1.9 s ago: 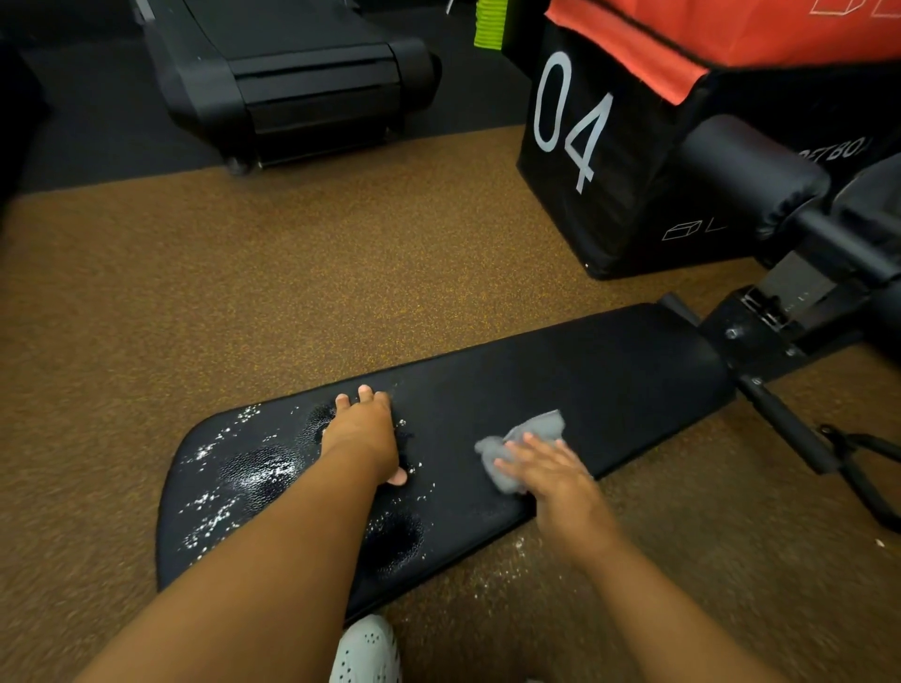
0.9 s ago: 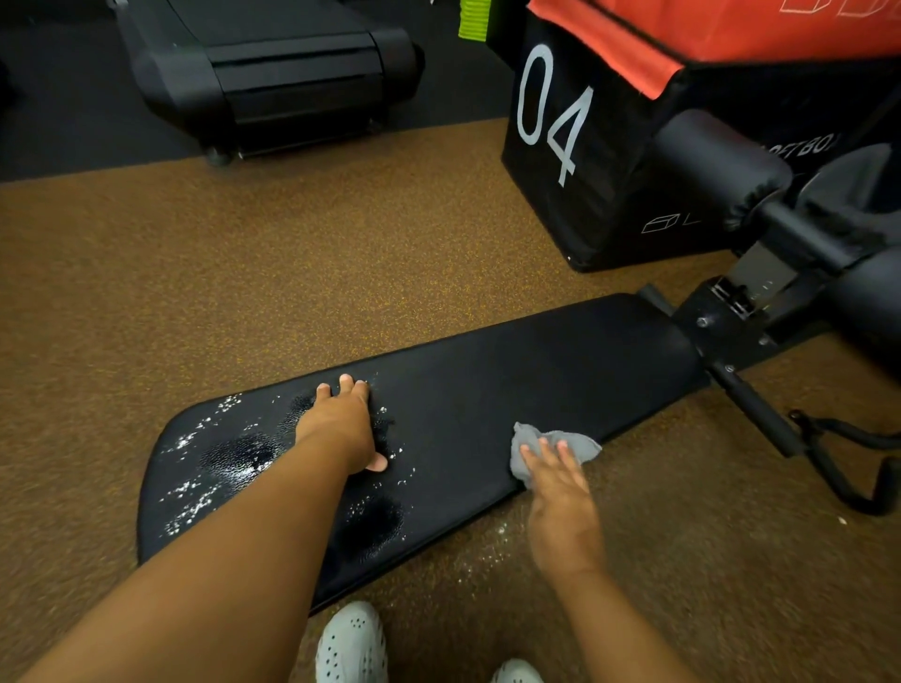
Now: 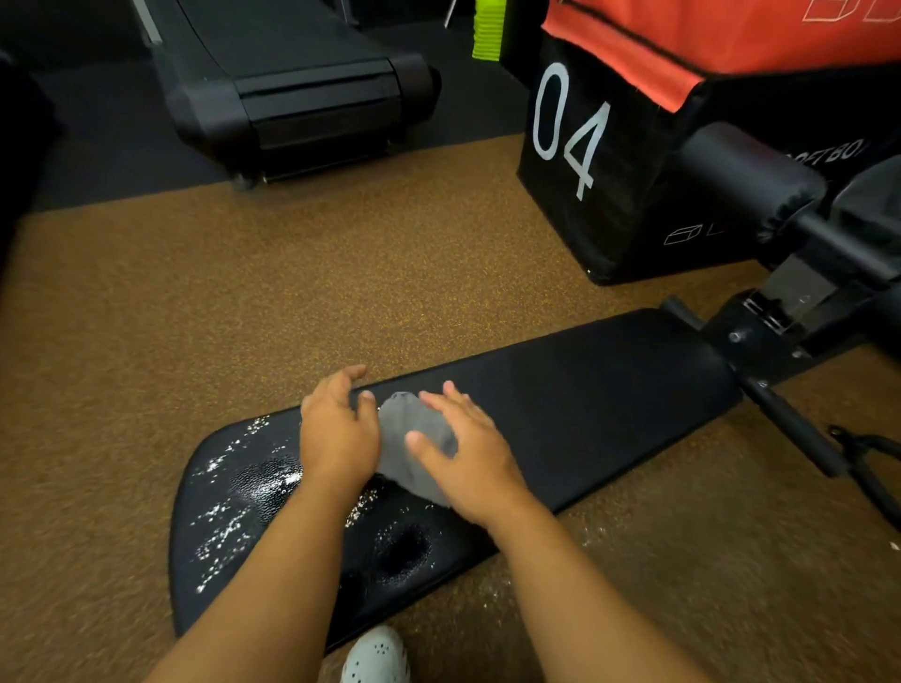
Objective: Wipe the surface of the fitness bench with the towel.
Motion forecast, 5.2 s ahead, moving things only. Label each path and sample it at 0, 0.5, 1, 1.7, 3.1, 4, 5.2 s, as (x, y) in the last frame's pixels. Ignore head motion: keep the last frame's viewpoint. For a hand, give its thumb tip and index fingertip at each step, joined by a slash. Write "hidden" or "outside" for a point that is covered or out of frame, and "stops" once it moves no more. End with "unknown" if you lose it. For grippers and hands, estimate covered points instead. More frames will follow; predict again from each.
gray towel: (417, 445) (408, 432) (369, 395) (412, 402) (400, 413) (413, 425) (416, 492)
left hand: (364, 392)/(365, 368) (474, 453)/(463, 406) (398, 384)/(400, 365) (440, 408)/(441, 372) (437, 431)/(446, 402) (432, 434)/(424, 405) (423, 514)/(416, 477)
right hand: (411, 434)/(419, 394) (491, 445)/(485, 414) stops

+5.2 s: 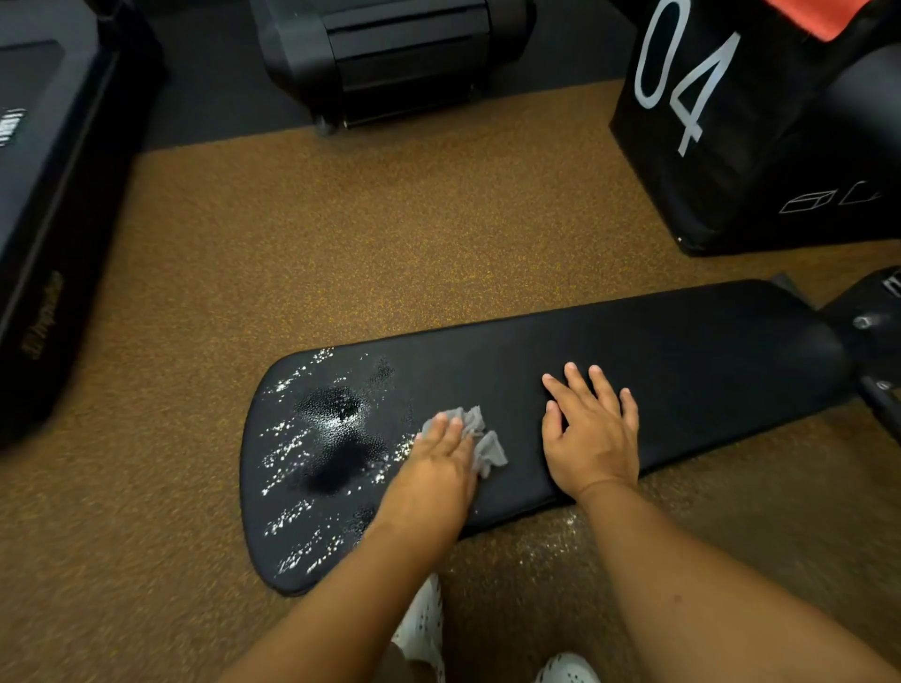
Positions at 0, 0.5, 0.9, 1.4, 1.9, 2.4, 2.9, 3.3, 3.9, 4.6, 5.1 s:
gray towel: (467, 439) (461, 524) (515, 470) (456, 428) (422, 337) (415, 332) (411, 358) (422, 367) (409, 412) (412, 426) (441, 467)
left hand: (473, 462)/(469, 426) (441, 578)/(464, 542) (524, 512)/(527, 489) (463, 463)/(471, 429) (444, 352)/(449, 328) (430, 333)/(430, 330) (426, 375)/(426, 374) (435, 380)/(438, 374) (414, 442)/(417, 440) (435, 458)/(445, 430) (452, 511)/(466, 495)
right hand: (552, 405)/(548, 378) (552, 405)/(548, 380) (555, 402)/(547, 378) (538, 399)/(540, 372) (501, 414)/(510, 379) stops

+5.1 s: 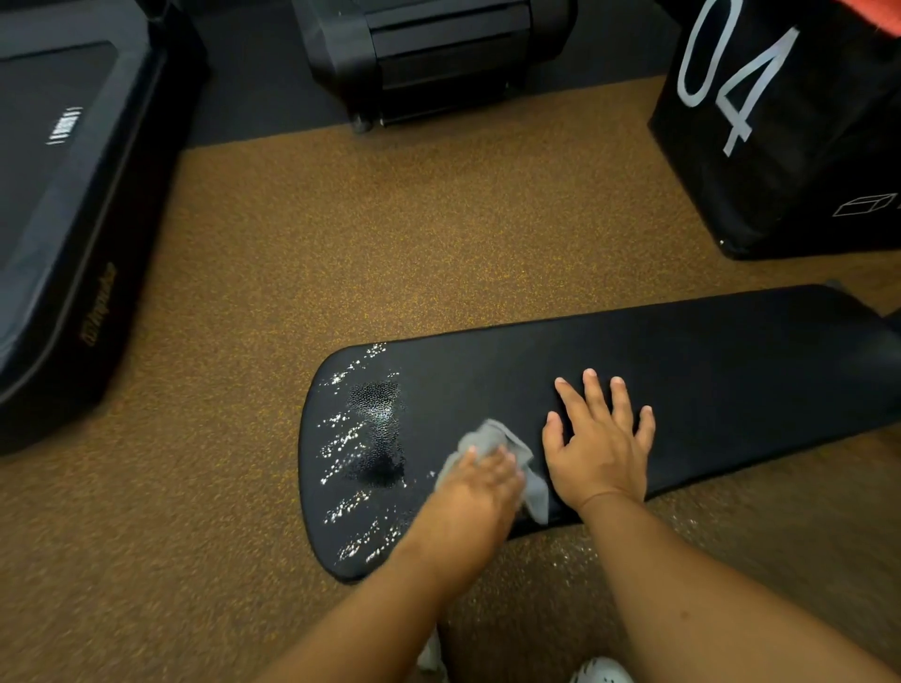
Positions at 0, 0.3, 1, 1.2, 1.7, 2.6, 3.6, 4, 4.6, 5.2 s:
gray towel: (496, 463) (422, 433) (473, 495) (453, 513) (434, 358) (420, 344) (400, 341) (375, 338) (393, 350) (373, 377)
left hand: (509, 508)/(519, 492) (436, 460)/(434, 448) (481, 564)/(498, 529) (453, 588)/(466, 547) (445, 366)/(449, 335) (440, 357)/(422, 331) (400, 342)/(393, 330) (371, 342)/(391, 306) (384, 369)/(420, 355) (346, 397)/(387, 368)
right hand: (554, 414)/(564, 380) (555, 414)/(563, 379) (556, 414)/(563, 379) (555, 414)/(563, 380) (494, 423)/(503, 387) stops

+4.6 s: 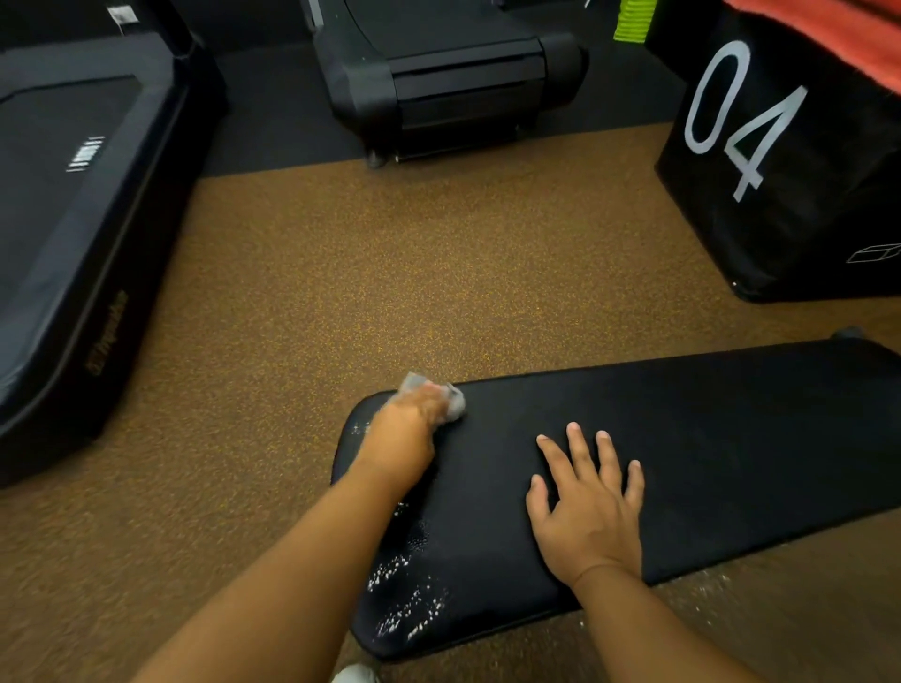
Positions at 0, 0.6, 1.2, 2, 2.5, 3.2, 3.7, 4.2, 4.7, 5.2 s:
gray towel: (431, 399) (409, 426) (359, 421) (433, 393) (352, 416) (372, 416) (392, 440) (411, 483) (432, 515) (406, 513)
left hand: (422, 419)/(459, 404) (381, 448)/(424, 418) (336, 452)/(368, 418) (461, 390)/(468, 393) (360, 391)/(361, 391) (359, 419)/(371, 393) (414, 444)/(431, 405) (432, 494)/(457, 446) (470, 530)/(494, 481) (442, 516)/(467, 466)

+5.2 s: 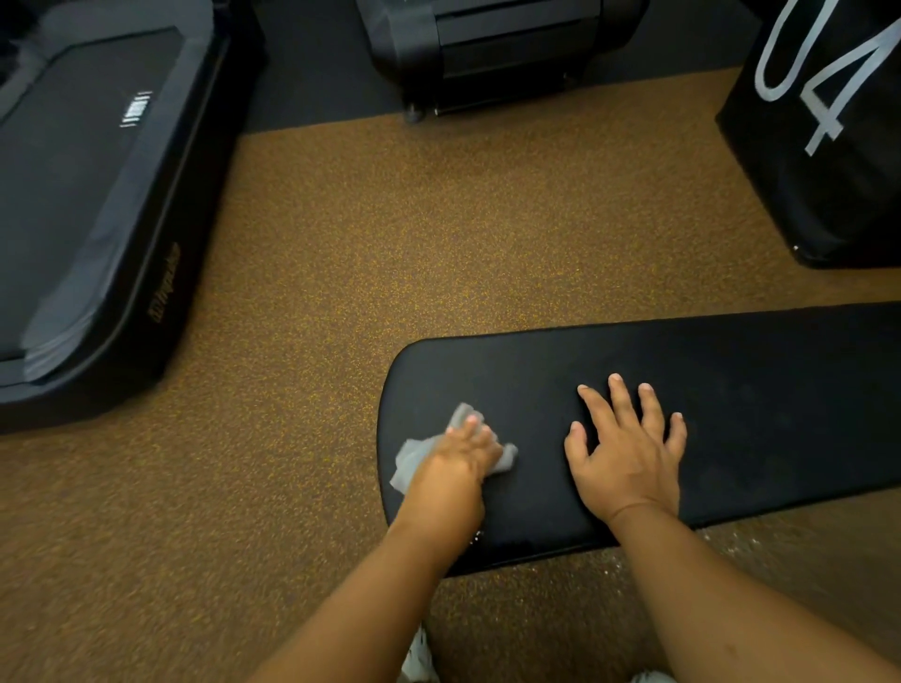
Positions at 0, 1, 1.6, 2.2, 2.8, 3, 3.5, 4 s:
gray towel: (449, 449) (423, 453) (465, 536) (431, 521) (420, 537) (377, 462) (425, 538) (523, 512)
left hand: (484, 454)/(508, 410) (434, 460)/(474, 430) (490, 581)/(525, 554) (413, 559)/(460, 521) (409, 545)/(430, 512) (379, 476)/(372, 435) (462, 584)/(478, 523) (471, 463)/(492, 467)
right hand: (578, 425)/(586, 389) (577, 425)/(587, 390) (578, 425)/(586, 389) (577, 424)/(585, 388) (572, 452)/(577, 412) (571, 458)/(577, 416) (570, 458)/(575, 419) (628, 431)/(617, 407)

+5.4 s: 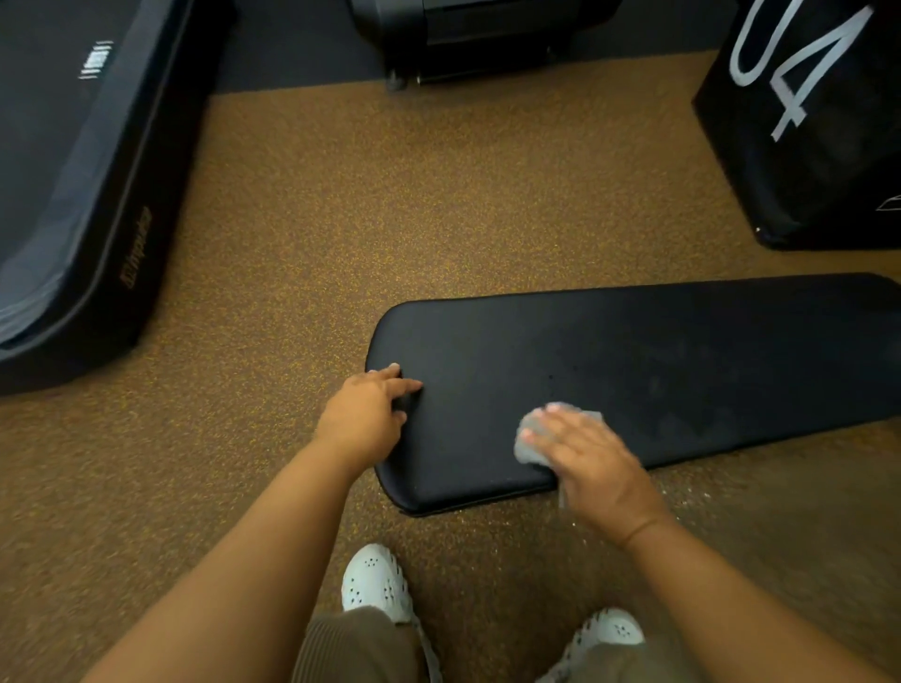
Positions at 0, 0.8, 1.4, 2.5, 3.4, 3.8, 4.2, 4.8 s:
gray towel: (553, 437) (593, 457) (499, 408) hidden (734, 396) (664, 425) (867, 364) (741, 301)
left hand: (401, 411)/(420, 376) (400, 409)/(421, 373) (414, 382)/(426, 357) (462, 324)/(488, 288) (625, 374)/(622, 327) (626, 389)/(627, 336) (621, 340)/(632, 306) (659, 295)/(678, 265)
right hand: (564, 460)/(524, 429) (610, 502)/(585, 502) (451, 435)/(446, 400) (464, 332)/(457, 331) (733, 411)/(710, 394) (638, 434)/(621, 429) (840, 368)/(816, 355) (724, 351)/(723, 319)

